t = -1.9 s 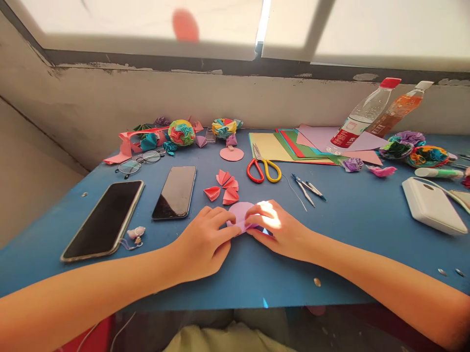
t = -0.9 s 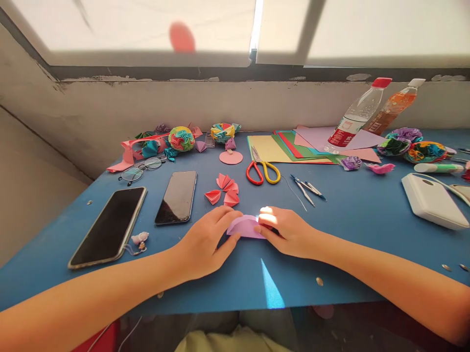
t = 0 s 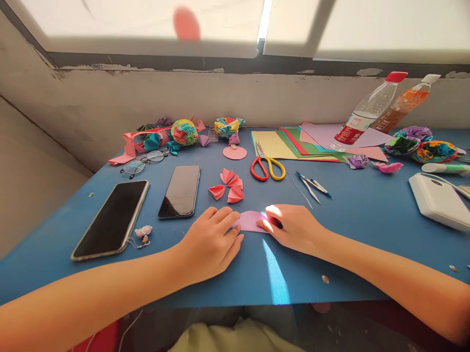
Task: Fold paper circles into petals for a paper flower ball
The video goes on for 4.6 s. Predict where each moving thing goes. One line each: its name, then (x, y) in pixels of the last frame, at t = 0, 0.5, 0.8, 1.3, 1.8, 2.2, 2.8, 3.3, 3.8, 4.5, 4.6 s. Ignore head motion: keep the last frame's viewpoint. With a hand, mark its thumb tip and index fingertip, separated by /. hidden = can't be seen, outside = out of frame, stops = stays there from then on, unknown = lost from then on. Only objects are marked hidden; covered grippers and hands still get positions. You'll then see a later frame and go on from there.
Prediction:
lilac paper circle: (251, 222) (256, 224) (256, 228) (254, 223) (255, 224) (256, 223) (263, 240) (256, 228) (251, 219) (247, 214) (249, 204)
left hand: (240, 236)/(241, 234) (241, 229)/(252, 230) (234, 231)/(248, 238) (237, 218)/(244, 213) (241, 241)/(256, 236) (240, 242)/(254, 238) (234, 233)/(256, 231) (242, 240)/(243, 242) (237, 229)/(250, 222) (224, 219)/(226, 229) (230, 208)/(232, 210)
right hand: (263, 220)/(278, 226) (264, 241)/(261, 231) (278, 237)/(278, 240) (267, 219)/(273, 225) (264, 219)/(273, 224) (258, 227)/(270, 223) (274, 225)/(261, 224) (273, 242)/(269, 242) (256, 218)/(261, 218) (264, 218)/(261, 215) (272, 220)/(265, 216)

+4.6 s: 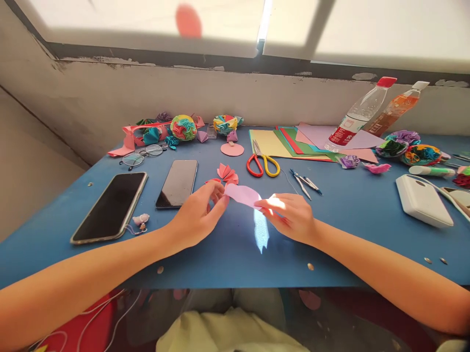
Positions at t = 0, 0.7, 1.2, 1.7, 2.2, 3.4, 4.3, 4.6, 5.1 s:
lilac paper circle: (242, 195) (242, 211) (243, 222) (243, 232) (243, 233) (246, 218) (241, 211) (241, 218) (244, 220)
left hand: (223, 198)/(226, 201) (236, 209)/(244, 199) (242, 207)/(250, 221) (245, 222)/(245, 235) (245, 219)/(252, 224) (229, 216)/(243, 187) (236, 206)/(236, 209) (236, 212)/(233, 223) (240, 220)/(235, 229)
right hand: (263, 210)/(256, 205) (256, 209)/(248, 198) (266, 216)/(250, 210) (262, 222)/(247, 216) (254, 227)/(243, 226) (253, 208)/(247, 207) (246, 204)/(245, 205) (244, 209)/(244, 210) (242, 210)/(242, 217)

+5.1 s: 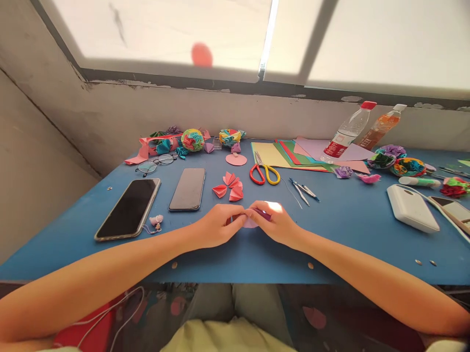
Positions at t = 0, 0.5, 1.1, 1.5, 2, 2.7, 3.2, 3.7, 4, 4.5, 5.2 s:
lilac paper circle: (250, 220) (246, 212) (244, 210) (249, 211) (248, 208) (252, 216) (250, 218) (250, 221) (250, 222) (250, 223) (248, 215)
left hand: (248, 219)/(243, 229) (243, 206)/(236, 220) (238, 209)/(238, 208) (241, 209)/(241, 209) (247, 201)/(248, 210) (247, 212)/(250, 215) (248, 214)/(249, 218) (249, 218)/(250, 222) (249, 218)/(250, 226) (251, 221)/(251, 233) (247, 211)/(240, 220)
right hand: (248, 211)/(248, 218) (248, 206)/(262, 221) (249, 206)/(258, 211) (252, 206)/(255, 209) (255, 210)/(246, 206) (258, 204)/(253, 200) (252, 209)/(253, 214) (251, 212)/(251, 215) (252, 214)/(252, 217) (252, 217)/(268, 224) (256, 214)/(259, 219)

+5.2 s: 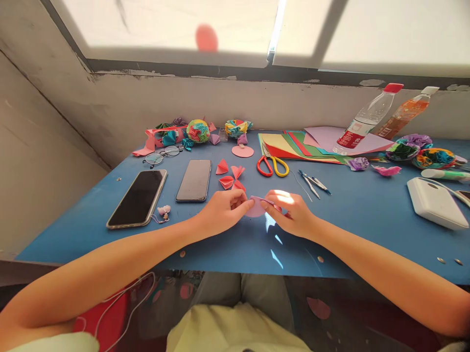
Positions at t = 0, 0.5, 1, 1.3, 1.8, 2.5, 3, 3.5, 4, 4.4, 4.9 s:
lilac paper circle: (256, 207) (256, 201) (259, 202) (258, 203) (255, 207) (253, 207) (265, 219) (267, 231) (266, 223) (254, 199) (252, 201)
bunch of pink folded paper petals: (231, 176) (231, 176) (231, 176) (231, 176) (231, 176) (231, 176) (231, 176) (212, 181) (245, 181) (246, 173) (246, 173)
left hand: (255, 202)/(247, 211) (256, 203)/(257, 217) (261, 203)/(266, 214) (257, 200)/(263, 215) (259, 199)/(262, 213) (257, 199)/(263, 208) (256, 221)/(256, 229) (256, 232)/(255, 242) (261, 221)/(256, 232) (257, 199)/(252, 210) (251, 198)/(257, 213)
right hand: (264, 206)/(267, 212) (266, 209)/(256, 209) (259, 226)/(256, 212) (268, 209)/(261, 192) (262, 215)/(259, 211) (261, 211)/(253, 206) (227, 173)/(224, 153) (203, 181)/(207, 171) (241, 187)/(238, 180) (263, 189)/(254, 182) (257, 195)/(252, 194)

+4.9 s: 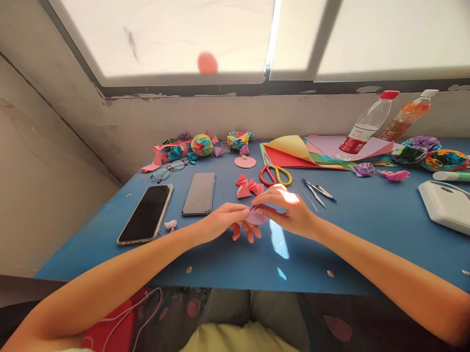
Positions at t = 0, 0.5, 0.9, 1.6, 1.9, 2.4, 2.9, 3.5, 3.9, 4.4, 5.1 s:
lilac paper circle: (256, 215) (263, 220) (260, 217) (260, 204) (257, 198) (261, 215) (259, 214) (256, 218) (253, 222) (254, 222) (261, 208)
left hand: (255, 212)/(262, 227) (257, 220)/(272, 230) (257, 220)/(266, 234) (253, 204)/(248, 218) (250, 203)/(246, 217) (250, 219)/(248, 228) (248, 215)/(246, 227) (247, 213)/(248, 220) (249, 215)/(251, 218) (250, 214)/(250, 220) (254, 212)/(252, 219)
right hand: (261, 209)/(255, 207) (263, 205)/(262, 208) (265, 207)/(262, 210) (268, 204)/(257, 192) (272, 188)/(264, 182) (260, 207)/(258, 209) (262, 205)/(260, 207) (259, 210)/(256, 211) (257, 216)/(256, 216) (260, 213)/(279, 219) (257, 214)/(258, 215)

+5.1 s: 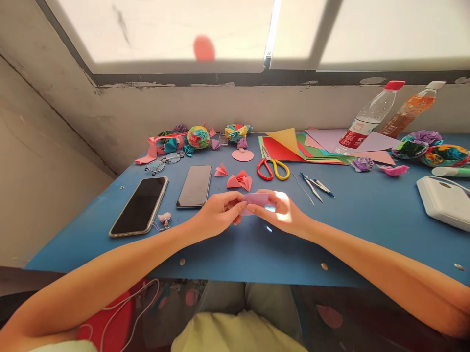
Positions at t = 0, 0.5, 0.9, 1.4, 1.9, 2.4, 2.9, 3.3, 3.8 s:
lilac paper circle: (256, 200) (250, 203) (248, 203) (245, 205) (246, 203) (248, 200) (249, 205) (248, 212) (249, 208)
left hand: (248, 205)/(247, 212) (247, 202)/(249, 211) (248, 199)/(248, 210) (252, 200)/(255, 207) (253, 206)/(253, 210) (251, 203)/(251, 211) (249, 211)/(250, 213) (248, 209)/(249, 216) (248, 208)/(242, 221)
right hand: (251, 207)/(253, 208) (253, 204)/(249, 206) (261, 202)/(252, 197) (254, 214)/(245, 208) (252, 210)/(255, 214) (254, 204)/(257, 211) (253, 206)/(251, 204) (252, 208)/(251, 210) (251, 203)/(262, 214)

